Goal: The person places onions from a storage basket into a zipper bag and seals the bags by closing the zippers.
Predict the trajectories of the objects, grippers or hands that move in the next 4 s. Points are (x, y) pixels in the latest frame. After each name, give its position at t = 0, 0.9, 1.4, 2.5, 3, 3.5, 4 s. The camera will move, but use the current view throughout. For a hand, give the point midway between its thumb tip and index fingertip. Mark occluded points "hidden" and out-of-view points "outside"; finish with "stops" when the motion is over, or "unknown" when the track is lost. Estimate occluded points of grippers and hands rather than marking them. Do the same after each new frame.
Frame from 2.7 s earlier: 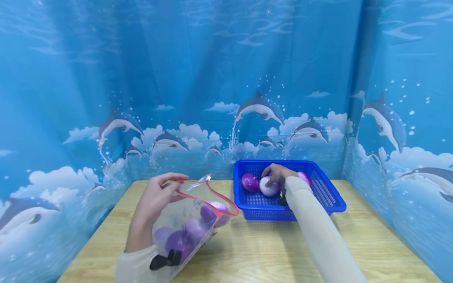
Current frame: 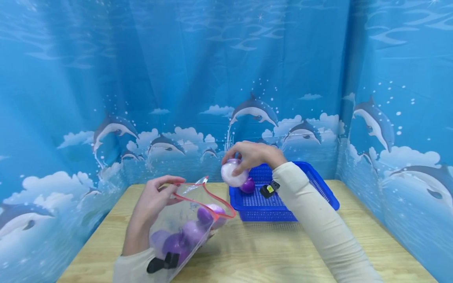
clear zipper bag with red trim: (187, 226) (186, 225) (186, 225) (183, 222) (183, 218) (186, 214) (192, 212)
pale purple onion: (234, 173) (212, 179) (205, 182) (194, 181) (193, 182) (193, 186) (185, 199)
left hand: (179, 183) (178, 181) (177, 180) (169, 174) (164, 173) stops
right hand: (227, 171) (203, 178) (196, 183) (214, 182) (225, 189) (224, 180) (219, 171)

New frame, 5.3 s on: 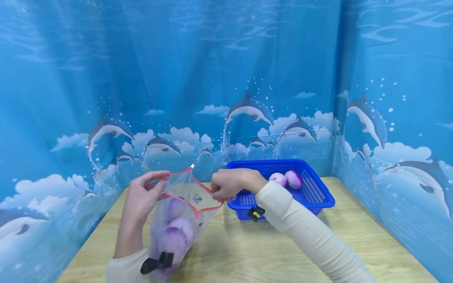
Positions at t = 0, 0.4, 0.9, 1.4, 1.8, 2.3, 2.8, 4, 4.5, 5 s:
pale purple onion: (277, 181) (277, 181) (277, 181) (277, 181) (277, 181) (277, 181) (277, 182) (272, 181) (270, 178) (263, 174)
right hand: (214, 202) (217, 200) (225, 192) (238, 182) (251, 176) (273, 174) (273, 174) (267, 178) (265, 174) (258, 170)

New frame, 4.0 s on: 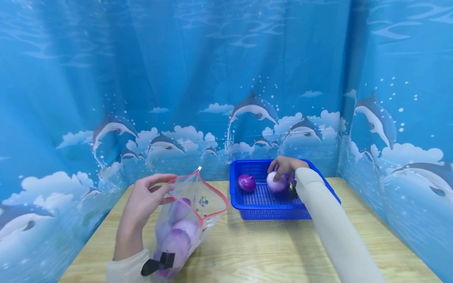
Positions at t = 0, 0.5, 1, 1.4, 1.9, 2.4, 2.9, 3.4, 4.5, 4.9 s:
pale purple onion: (277, 182) (276, 179) (269, 175) (260, 173) (247, 178) (234, 180) (223, 182) (214, 188) (207, 194) (207, 194)
right hand: (271, 177) (270, 174) (262, 170) (252, 169) (238, 174) (225, 178) (215, 179) (205, 185) (197, 193) (197, 192)

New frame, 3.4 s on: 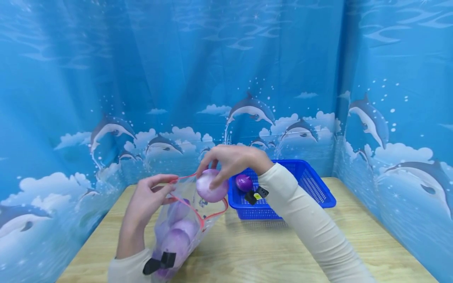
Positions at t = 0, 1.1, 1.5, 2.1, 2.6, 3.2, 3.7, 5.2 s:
pale purple onion: (212, 186) (205, 192) (205, 192) (197, 221) stops
right hand: (203, 184) (195, 192) (195, 191) (208, 181) (229, 177) (248, 181) (262, 181) (279, 174)

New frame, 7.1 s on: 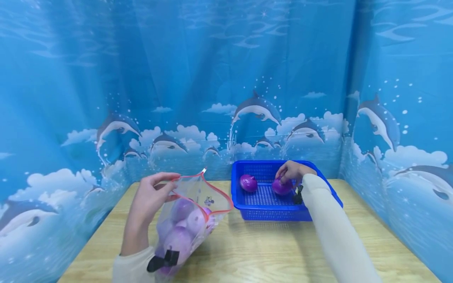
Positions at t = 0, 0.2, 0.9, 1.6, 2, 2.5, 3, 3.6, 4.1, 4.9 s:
purple and white onion: (282, 186) (281, 183) (273, 179) (263, 173) (254, 170) (240, 172) (219, 176) (202, 185) (200, 198) (213, 204)
right hand: (278, 182) (277, 179) (269, 175) (259, 169) (251, 168) (236, 170) (215, 176) (197, 187) (190, 183) (219, 172)

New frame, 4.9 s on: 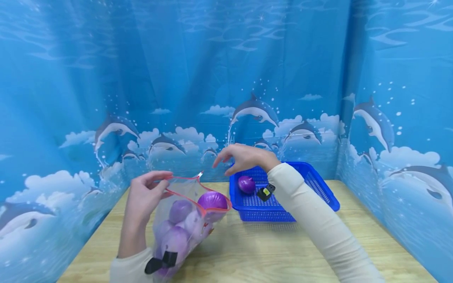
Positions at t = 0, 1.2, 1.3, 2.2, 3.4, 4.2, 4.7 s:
dark purple onion: (246, 185) (246, 185) (246, 183) (247, 184) (247, 172) (241, 168) (230, 169)
right hand: (218, 173) (244, 181) (245, 181) (245, 187) (245, 174) (235, 171) (226, 174)

